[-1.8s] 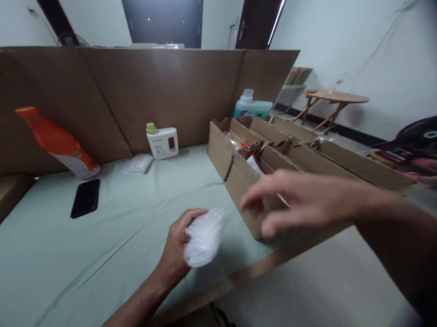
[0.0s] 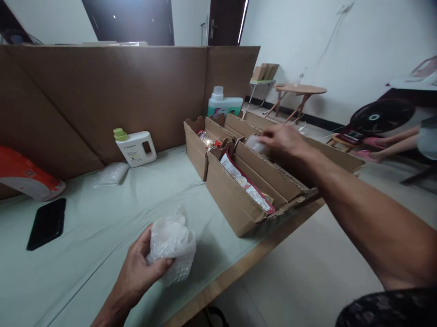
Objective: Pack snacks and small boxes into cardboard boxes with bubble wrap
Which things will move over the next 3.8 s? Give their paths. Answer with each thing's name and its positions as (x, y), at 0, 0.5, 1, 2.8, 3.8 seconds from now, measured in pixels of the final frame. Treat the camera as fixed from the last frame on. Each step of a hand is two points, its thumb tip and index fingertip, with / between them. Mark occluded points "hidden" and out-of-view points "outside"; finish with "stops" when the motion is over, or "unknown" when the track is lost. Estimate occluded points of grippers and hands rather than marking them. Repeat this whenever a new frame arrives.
bunch of bubble wrap pieces: (172, 247) (190, 249) (154, 261) (177, 239) (172, 249)
left hand: (170, 251)/(167, 226) (179, 262)/(182, 224) (154, 256)/(147, 235) (174, 244)/(169, 217) (159, 269)/(164, 231)
right hand: (260, 136)/(262, 139) (285, 135)/(279, 135) (299, 148)/(306, 151) (255, 98)/(254, 98) (229, 140)/(232, 140)

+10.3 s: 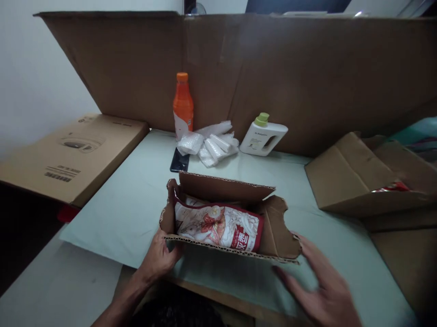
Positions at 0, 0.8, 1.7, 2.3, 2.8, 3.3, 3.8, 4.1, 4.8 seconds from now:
open cardboard box with red and white snack bag: (229, 221) (237, 179) (232, 178) stops
bubble wrap sheet: hidden hidden (150, 223) (218, 263) (224, 257) (220, 234) stops
bubble wrap sheet: hidden hidden (176, 149) (176, 149) (176, 149) (176, 149) (168, 148) (184, 217) (216, 255)
right hand: (280, 261)/(283, 234) (242, 211)/(247, 206) (245, 212)/(249, 202) (235, 260)/(231, 249) (248, 257)/(249, 253) (259, 251)/(261, 241) unknown

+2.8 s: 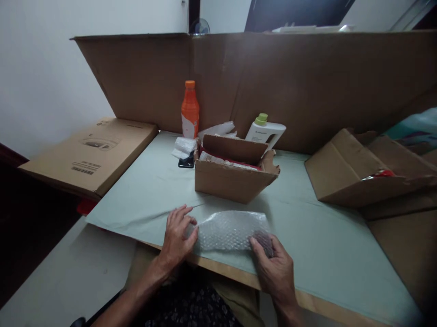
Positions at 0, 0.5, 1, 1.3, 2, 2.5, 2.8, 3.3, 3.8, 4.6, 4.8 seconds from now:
open cardboard box with red and white snack bag: (234, 170) (234, 170) (234, 170) (234, 170) (234, 170) (234, 170) (234, 170) (234, 170) (239, 156) stops
bubble wrap sheet: (229, 232) (225, 214) (225, 214) (225, 214) (225, 214) (225, 214) (225, 214) (225, 214) (225, 214) (215, 221) (215, 224)
bubble wrap sheet: (184, 147) (184, 147) (177, 144) (193, 201) (221, 234) (216, 244) (199, 227) (201, 229) (201, 229) (203, 231) (206, 240)
left hand: (193, 225)/(196, 223) (177, 167)/(176, 158) (172, 149)/(170, 151) (188, 220)/(189, 225) (199, 226)/(201, 208) (211, 238)/(209, 239) (197, 213)/(198, 210) (198, 194)/(194, 188) (209, 177)/(208, 165) (195, 216)/(195, 216) (202, 221)/(203, 208)
right hand: (250, 235)/(251, 234) (260, 234)/(263, 227) unknown

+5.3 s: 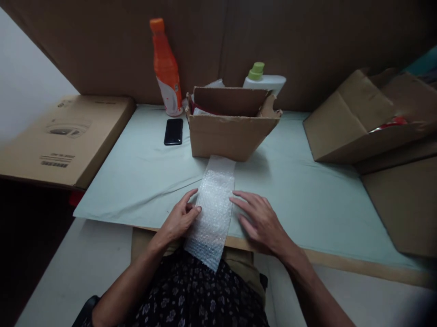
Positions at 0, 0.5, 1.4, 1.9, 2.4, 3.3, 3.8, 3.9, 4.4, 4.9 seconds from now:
bubble wrap sheet: (214, 204) (216, 198) (214, 189) (215, 190) (213, 189) (205, 192) (206, 191) (207, 191) (208, 197) (208, 196)
bubble wrap sheet: (210, 221) (213, 215) (212, 210) (212, 208) (209, 206) (208, 216) (209, 209) (210, 210) (208, 215) (208, 209)
left hand: (201, 207)/(198, 191) (196, 225)/(201, 209) (196, 220)/(188, 230) (195, 213)/(190, 222) (180, 218)/(189, 204) (198, 226)/(205, 221) (197, 211)/(197, 198) (197, 210)/(197, 197) (201, 221)/(205, 209) (201, 199)/(200, 188)
right hand: (240, 213)/(228, 201) (228, 237)/(217, 232) (220, 221)/(219, 222) (217, 231)/(214, 218) (211, 217)/(206, 216) (220, 228)/(209, 211) (221, 212)/(221, 198) (226, 214)/(226, 202) (215, 220)/(207, 215) (212, 215)/(208, 206)

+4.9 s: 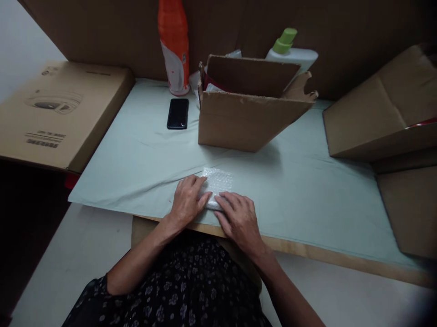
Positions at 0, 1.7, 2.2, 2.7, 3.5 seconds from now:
open cardboard box with red and white snack bag: (249, 105) (254, 144) (249, 143) (251, 151) (294, 140)
bubble wrap sheet: (216, 188) hidden (231, 162) (240, 159) (285, 152)
bubble wrap sheet: (214, 201) hidden (231, 162) (240, 159) (285, 152)
left hand: (207, 190)/(206, 178) (227, 160)/(238, 161) (227, 166)/(240, 164) (205, 171)/(185, 143) (236, 169)/(210, 136)

